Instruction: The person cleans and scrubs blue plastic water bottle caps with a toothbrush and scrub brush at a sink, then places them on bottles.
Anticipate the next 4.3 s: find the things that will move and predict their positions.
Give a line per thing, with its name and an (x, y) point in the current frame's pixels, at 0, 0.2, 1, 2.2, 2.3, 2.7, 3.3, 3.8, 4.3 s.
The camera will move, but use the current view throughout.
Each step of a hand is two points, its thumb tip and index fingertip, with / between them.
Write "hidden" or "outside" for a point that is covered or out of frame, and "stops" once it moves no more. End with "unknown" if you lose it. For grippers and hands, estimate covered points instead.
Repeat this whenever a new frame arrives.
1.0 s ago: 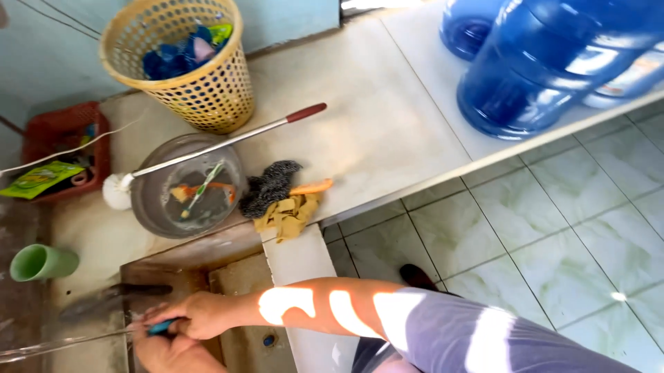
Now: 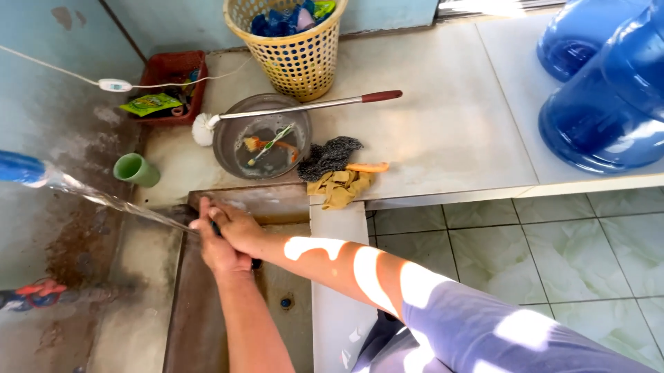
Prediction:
blue plastic bottle cap: (215, 227) (199, 245) (219, 253) (227, 244) (227, 247) (227, 259) (233, 237) (234, 243) (228, 248)
left hand: (195, 219)/(204, 199) (181, 244)/(189, 235) (212, 265)/(207, 258) (225, 243)/(217, 244) (225, 244)/(219, 247) (210, 269)/(220, 253) (212, 254)/(223, 225) (215, 254)/(231, 234) (209, 262)/(221, 242)
right hand: (214, 210)/(210, 206) (207, 226)/(208, 224) (206, 239)/(211, 250) (209, 230)/(209, 247) (209, 234)/(210, 250) (213, 243)/(208, 248) (190, 231)/(189, 241) (227, 230)/(222, 243) (221, 243)/(217, 251)

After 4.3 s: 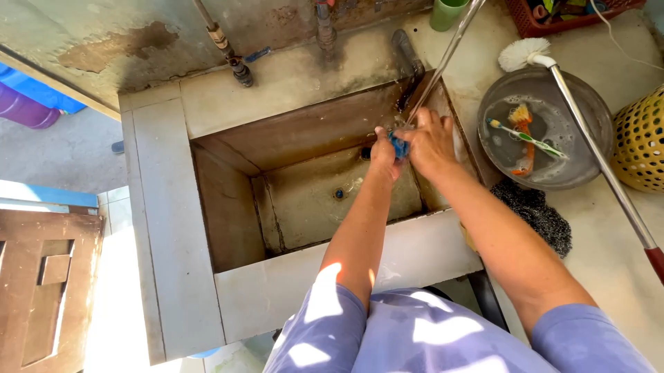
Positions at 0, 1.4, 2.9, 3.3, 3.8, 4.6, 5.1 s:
blue plastic bottle cap: (398, 145) (401, 132) (399, 138) (400, 140) (396, 135) (300, 85) (323, 129)
left hand: (377, 129)/(399, 133) (383, 113)/(387, 109) (385, 130)/(396, 126) (387, 128)/(396, 126) (381, 120)/(391, 124) (285, 84)/(308, 54) (299, 118)/(320, 104)
right hand: (406, 140)/(396, 138) (397, 132)/(403, 124) (408, 134)/(402, 127) (410, 138)/(403, 129) (400, 134)/(393, 127) (306, 115)/(302, 83) (315, 157)/(326, 119)

